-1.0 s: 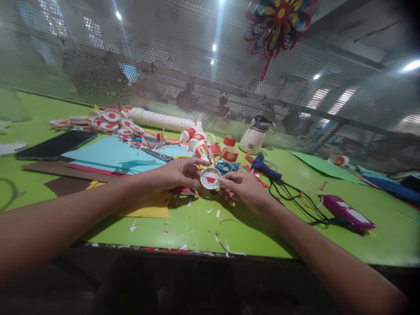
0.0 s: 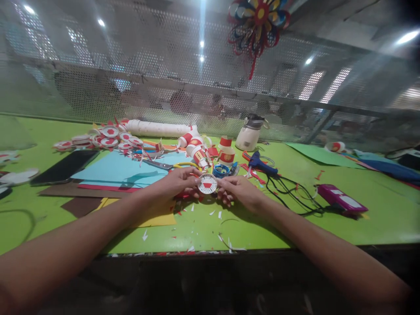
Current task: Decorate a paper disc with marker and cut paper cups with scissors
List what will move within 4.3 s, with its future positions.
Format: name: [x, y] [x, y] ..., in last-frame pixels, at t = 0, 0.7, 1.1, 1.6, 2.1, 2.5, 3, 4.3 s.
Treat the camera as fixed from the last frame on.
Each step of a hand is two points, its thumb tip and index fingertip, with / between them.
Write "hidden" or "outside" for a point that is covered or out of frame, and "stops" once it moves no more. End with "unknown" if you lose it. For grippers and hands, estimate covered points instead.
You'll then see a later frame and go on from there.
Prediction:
white and red paper cup base disc: [207, 184] [209, 181] [209, 180] [213, 177] stops
left hand: [206, 181]/[204, 180] [207, 178]/[208, 181] [206, 177]/[203, 179] [201, 180]/[208, 176] [201, 180]/[208, 175] [203, 179]/[206, 172] [206, 180]/[212, 173] [204, 178]/[208, 177]
right hand: [215, 181]/[217, 192] [214, 182]/[216, 189] [216, 185]/[215, 188] [223, 182]/[218, 175] [224, 183]/[219, 171] [221, 185]/[219, 182] [219, 184]/[216, 181] [219, 183]/[216, 180]

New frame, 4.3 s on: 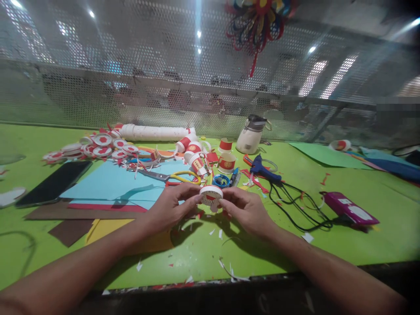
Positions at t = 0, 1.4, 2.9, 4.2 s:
white and red paper cup base disc: [211, 194] [209, 201] [192, 187] [143, 147]
left hand: [202, 197]/[207, 194] [210, 216]/[213, 189] [190, 184]/[199, 182] [144, 143]/[149, 141]
right hand: [219, 202]/[215, 197] [210, 213]/[210, 217] [270, 167]/[271, 162] [219, 171]/[220, 169]

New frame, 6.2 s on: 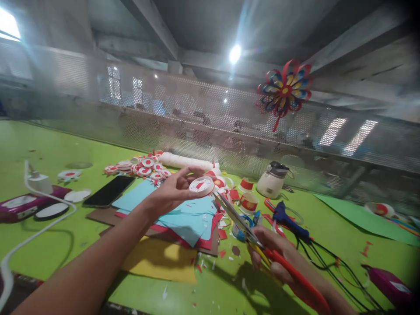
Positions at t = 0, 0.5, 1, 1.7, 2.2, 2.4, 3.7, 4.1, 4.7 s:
white and red paper cup base disc: [201, 186] [208, 196] [208, 198] [210, 199] stops
scissors with red and yellow handles: [253, 240] [252, 249] [255, 254] [252, 252] stops
left hand: [198, 197]/[204, 173] [204, 207]/[214, 182] [210, 211]/[221, 189] [209, 210]/[218, 191] [210, 210]/[219, 192] [209, 210]/[219, 192] [212, 210]/[219, 195] stops
right hand: [273, 268]/[251, 252] [253, 278]/[249, 259] [250, 271]/[246, 252] [255, 268]/[246, 250] [254, 267]/[244, 250] [252, 265]/[243, 250] [253, 263]/[245, 254] stops

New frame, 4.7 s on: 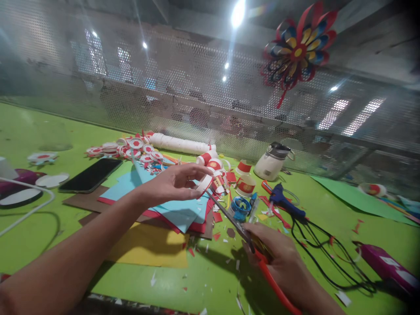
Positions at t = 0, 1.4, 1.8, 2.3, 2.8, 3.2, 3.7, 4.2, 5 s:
left hand: [203, 195]/[215, 178] [202, 196]/[212, 175] [202, 202]/[217, 174] [203, 204]/[218, 176] [203, 205]/[217, 179] [204, 201]/[216, 180] stops
right hand: [245, 247]/[241, 238] [246, 248]/[242, 228] [249, 248]/[245, 231] [252, 245]/[244, 233] [254, 246]/[243, 233] [250, 246]/[243, 230] stops

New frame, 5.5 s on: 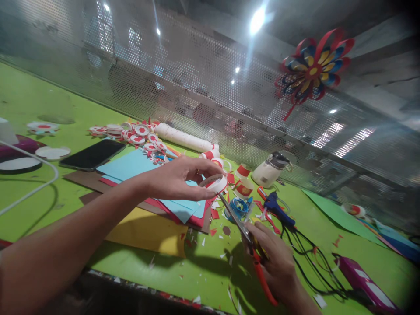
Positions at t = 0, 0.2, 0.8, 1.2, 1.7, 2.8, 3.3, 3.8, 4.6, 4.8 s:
white and red paper cup base disc: [215, 185] [215, 185] [215, 183] [214, 181] [211, 177] [212, 180] [211, 181] [211, 180] [211, 180] [213, 183]
scissors with red and yellow handles: [248, 238] [248, 239] [249, 241] [247, 238] [252, 240] [251, 242] [251, 242] [250, 242] [251, 242] [253, 245]
left hand: [217, 194]/[225, 183] [217, 193]/[225, 183] [219, 194]/[228, 180] [218, 193]/[229, 175] [212, 184]/[225, 168] [211, 187]/[227, 173] [211, 189]/[228, 175] [210, 189]/[226, 174] [211, 189]/[228, 174] [211, 198]/[232, 171]
right hand: [249, 245]/[243, 228] [248, 247]/[244, 229] [246, 249]/[243, 228] [245, 245]/[240, 227] [248, 242]/[239, 230] [248, 246]/[235, 233] [249, 247]/[236, 233] [248, 247]/[235, 234] [250, 248]/[235, 235] [251, 250]/[239, 237]

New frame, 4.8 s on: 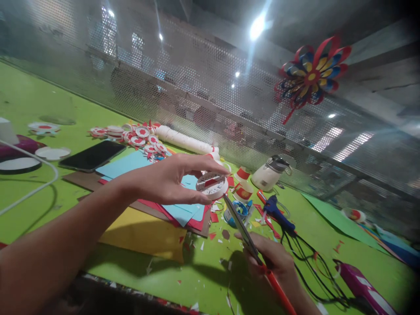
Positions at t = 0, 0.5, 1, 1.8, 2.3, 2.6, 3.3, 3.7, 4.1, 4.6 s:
left hand: [211, 201]/[232, 174] [210, 212]/[246, 157] [211, 207]/[240, 162] [214, 203]/[236, 164] [216, 203]/[236, 165] [216, 201]/[233, 173] [209, 201]/[225, 183] [211, 206]/[224, 188] [213, 200]/[223, 178] [221, 201]/[224, 176]

